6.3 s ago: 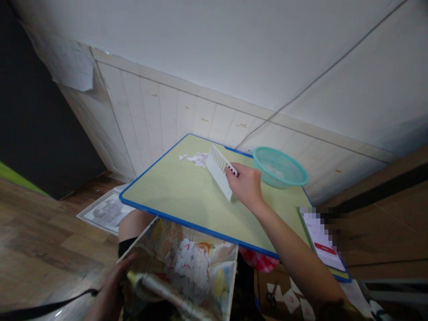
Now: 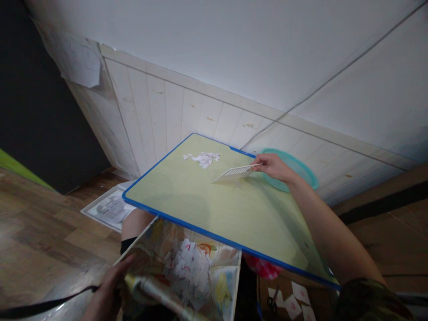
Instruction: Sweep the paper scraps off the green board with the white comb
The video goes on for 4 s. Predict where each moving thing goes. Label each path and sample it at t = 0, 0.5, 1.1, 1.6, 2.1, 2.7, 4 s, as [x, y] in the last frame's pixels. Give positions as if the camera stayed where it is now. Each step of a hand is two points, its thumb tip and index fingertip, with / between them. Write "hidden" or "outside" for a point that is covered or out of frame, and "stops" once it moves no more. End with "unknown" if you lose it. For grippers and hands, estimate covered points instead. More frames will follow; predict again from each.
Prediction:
white plastic comb: [234, 173] [238, 174] [232, 163] [231, 165] [232, 168] [237, 168] [231, 175]
right hand: [250, 169]/[253, 169] [252, 170]/[255, 171] [245, 162]/[249, 164] [242, 163]/[246, 164] [243, 165]/[246, 164] [250, 167]/[253, 166] [240, 169]/[244, 170]

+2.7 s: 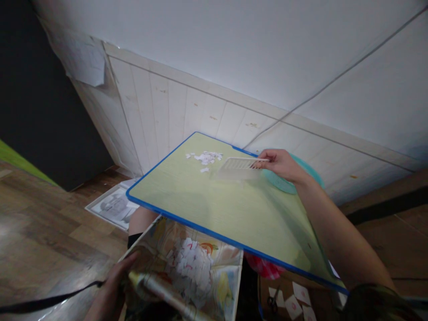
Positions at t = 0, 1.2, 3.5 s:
white plastic comb: [241, 168] [235, 174] [234, 189]
right hand: [254, 166]/[257, 166] [244, 168]/[247, 169] [247, 180]/[241, 179]

